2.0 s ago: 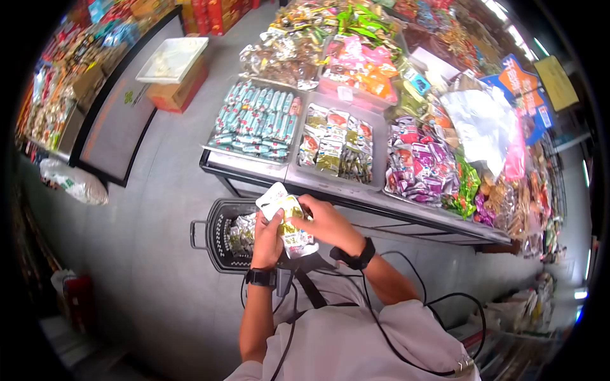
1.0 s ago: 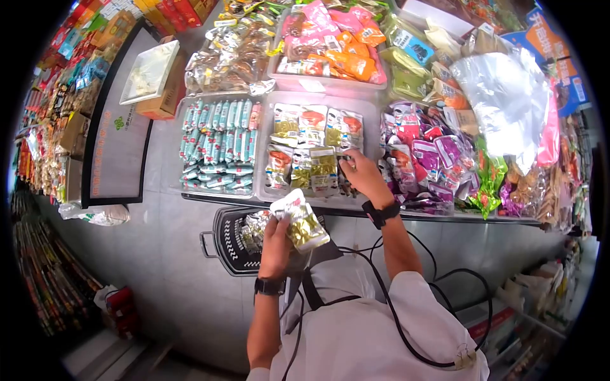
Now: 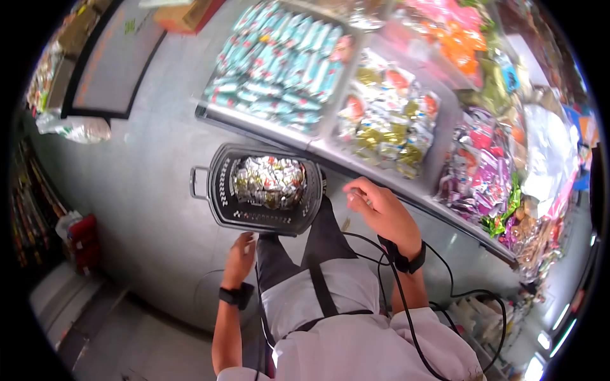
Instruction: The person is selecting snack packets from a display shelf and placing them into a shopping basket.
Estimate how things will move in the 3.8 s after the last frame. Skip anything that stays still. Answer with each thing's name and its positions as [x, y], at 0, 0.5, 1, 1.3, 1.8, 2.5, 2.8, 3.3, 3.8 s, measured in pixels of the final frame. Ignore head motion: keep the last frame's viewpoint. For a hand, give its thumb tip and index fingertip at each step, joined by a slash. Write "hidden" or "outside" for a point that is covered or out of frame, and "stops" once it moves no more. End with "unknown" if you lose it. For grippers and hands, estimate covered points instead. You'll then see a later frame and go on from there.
bunch of white snack packets: hidden hidden hidden [282, 179] [281, 178] [285, 179] [283, 180] [260, 202] [251, 246]
left hand: [253, 245]/[252, 236] [247, 273]/[242, 263] [244, 266]/[237, 253] [242, 264]/[235, 251] [245, 263]/[237, 250] [252, 271]/[243, 257] [255, 269]/[246, 255] [242, 244]/[236, 234] [246, 276]/[231, 223]
right hand: [348, 200]/[347, 194] [285, 186]/[288, 172] [281, 180]/[281, 164] [283, 184]/[285, 166] [283, 188]/[283, 178] [289, 201]/[280, 186] [286, 200]/[282, 184] [264, 209]/[271, 185] [278, 283]/[280, 230]

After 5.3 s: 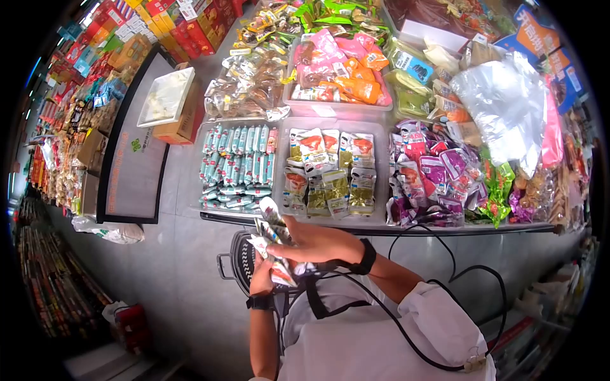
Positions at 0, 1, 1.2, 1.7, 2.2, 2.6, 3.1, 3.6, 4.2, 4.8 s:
bunch of white snack packets: [277, 246] [264, 252] [255, 262] [272, 263] [271, 264] [272, 260] [273, 263] [282, 263] [275, 254] [283, 261]
green and white snack packet: hidden [265, 219] [253, 225] [249, 207] [345, 153] [325, 152] stops
green and white snack packet: hidden hidden hidden hidden [290, 244] [294, 237] [275, 236] [355, 159] [332, 164] hidden
green and white snack packet: hidden hidden hidden hidden hidden hidden hidden [289, 248] [276, 235] [333, 189]
left hand: [269, 258]/[268, 244] [246, 267]/[256, 260] [246, 272]/[254, 256] [240, 272]/[255, 262] [245, 272]/[256, 262] [243, 272]/[255, 260] [245, 271]/[258, 254] [261, 272]/[266, 255] [254, 265]/[262, 250] [259, 265]/[267, 253]
right hand: [273, 249]/[287, 220] [290, 144]/[295, 141] [243, 236]/[241, 230] [250, 237]/[256, 234] [351, 150]/[351, 146] [326, 144]/[330, 136] [288, 234]/[288, 225] [364, 134]/[363, 126] [315, 173]/[313, 179] [364, 166]/[362, 162]

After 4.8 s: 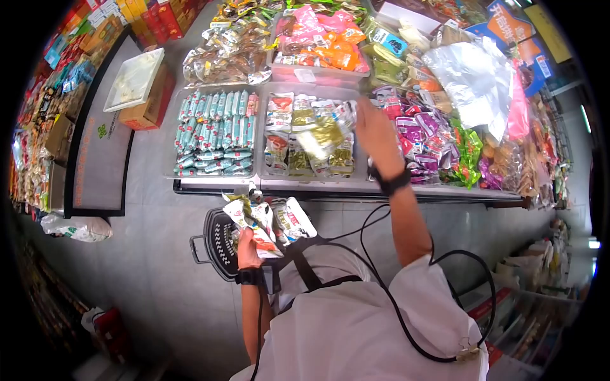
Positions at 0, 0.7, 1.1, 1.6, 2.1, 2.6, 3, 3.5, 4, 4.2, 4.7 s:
bunch of white snack packets: [269, 223] [258, 235] [251, 234] [239, 230] [250, 233] [266, 230] [260, 234] [273, 238] [258, 237] [256, 238] [258, 228]
green and white snack packet: [326, 132] [324, 114] [321, 113] [307, 120] [307, 120] [307, 120] [307, 120] [307, 120] hidden hidden hidden
red and white snack packet: [295, 219] [279, 229] [275, 228] [272, 206] [340, 157] [323, 160] stops
red and white snack packet: hidden hidden hidden hidden hidden [258, 203] [315, 148] [292, 163] stops
green and white snack packet: hidden hidden hidden hidden hidden hidden [274, 227] [286, 228] [288, 145] [297, 148] [280, 155]
left hand: [245, 229]/[251, 216] [232, 248]/[241, 243] [225, 249]/[234, 232] [227, 237]/[232, 222] [238, 239]/[240, 223] [258, 237]/[254, 221] [248, 238]/[246, 223] [273, 240]/[270, 220] [257, 235]/[256, 218] [256, 235]/[256, 219] [245, 219]/[249, 209]
right hand: [353, 114]/[351, 111] [331, 130]/[329, 108] [324, 133]/[321, 106] [294, 195]/[285, 186] [343, 145]/[342, 131] [276, 180]/[266, 177] [325, 122]/[322, 120] [266, 199]/[268, 204] [298, 129]/[298, 123] [303, 135]/[303, 124] [259, 208]/[253, 196]

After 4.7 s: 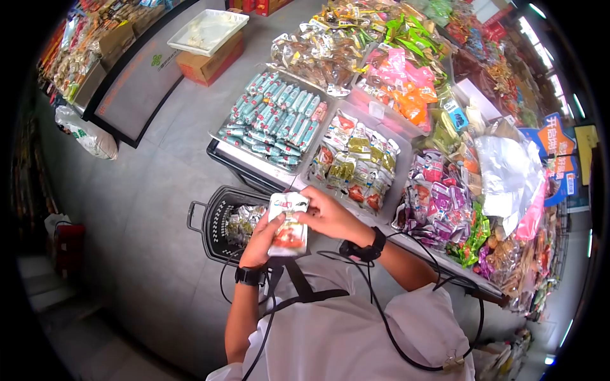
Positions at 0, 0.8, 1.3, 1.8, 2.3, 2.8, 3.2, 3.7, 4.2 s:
bunch of white snack packets: [288, 224] [335, 167] hidden hidden hidden hidden hidden hidden hidden
bunch of white snack packets: hidden hidden hidden [240, 228] [248, 241] [242, 240] [238, 229] [235, 226] [241, 233]
left hand: [279, 211]/[285, 203] [178, 280]/[178, 274] [259, 288]/[247, 279] [240, 285]/[235, 277] [242, 283]/[236, 276] [249, 286]/[241, 278] [255, 291]/[246, 284] [254, 292]/[246, 285] [225, 282]/[223, 277]
right hand: [301, 207]/[298, 194] [325, 156]/[334, 151] [248, 237]/[253, 231] [234, 227]/[237, 212] [244, 237]/[249, 229] [239, 235]/[245, 233] [236, 225]/[240, 223] [235, 223]/[235, 225] [245, 231]/[243, 231]

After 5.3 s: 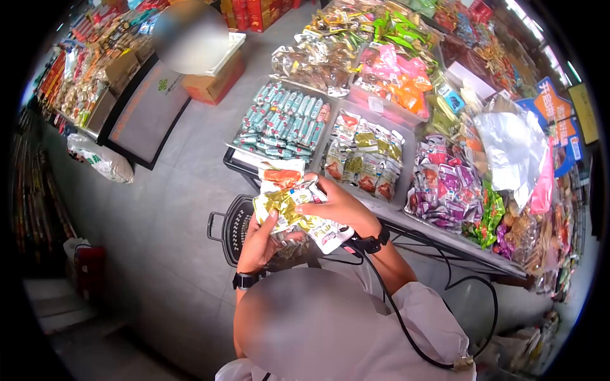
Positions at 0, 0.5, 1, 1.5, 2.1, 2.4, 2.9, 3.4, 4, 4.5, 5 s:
bunch of white snack packets: [295, 205] [290, 196] [289, 192] [259, 197] [261, 229] [263, 224] [275, 227] [285, 185] [277, 186] [277, 184] [287, 182]
red and white snack packet: hidden hidden hidden hidden [288, 232] [333, 181] [353, 125] stops
green and white snack packet: hidden hidden hidden [308, 194] [272, 240] [272, 236] [288, 234] [308, 189] [339, 157] stops
green and white snack packet: hidden hidden hidden hidden hidden hidden hidden hidden [313, 163] [317, 161] [327, 163]
left hand: [274, 211]/[279, 197] [270, 199]/[276, 191] [271, 200]/[285, 189] [253, 206]/[268, 193] [248, 230]/[265, 218] [248, 229]/[261, 215] [265, 235]/[273, 219] [280, 195]/[289, 183] [275, 198]/[281, 187] [277, 197]/[282, 188] [284, 194]/[291, 185]
right hand: [300, 209]/[299, 181] [312, 193]/[310, 170] [315, 178]/[321, 164] [320, 182]/[323, 172] [293, 218]/[295, 207] [353, 165]/[353, 154] [360, 115]/[363, 113] [323, 192]/[328, 186] [347, 161]/[353, 150] [336, 166]/[334, 154] [327, 169]/[327, 167]

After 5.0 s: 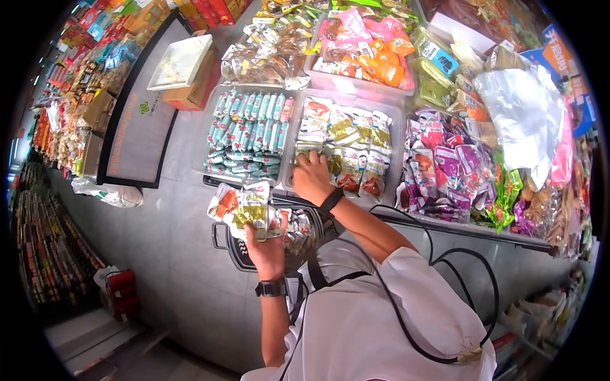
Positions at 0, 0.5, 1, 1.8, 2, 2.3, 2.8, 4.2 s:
bunch of white snack packets: [246, 211] [251, 208] [247, 225] [264, 214] [267, 214] [264, 222] [267, 223] [298, 172]
green and white snack packet: [252, 211] [265, 215] [321, 172] [324, 170] [321, 169] [321, 169] [321, 169] hidden
red and white snack packet: hidden hidden [251, 205] [272, 194] [277, 193] [312, 144] [338, 117] [339, 118]
left hand: [243, 225]/[253, 211] [256, 224]/[258, 207] [235, 234]/[248, 216] [248, 222]/[253, 207] [247, 221]/[258, 205] [248, 225]/[259, 205] [260, 230]/[260, 214] [285, 211]/[279, 191]
right hand: [298, 176]/[299, 173] [280, 197]/[283, 179] [333, 150]/[335, 143] [337, 164]/[339, 158] [306, 182]/[308, 179] [327, 131]/[325, 127] [349, 109]/[361, 105] [298, 174]/[293, 164]

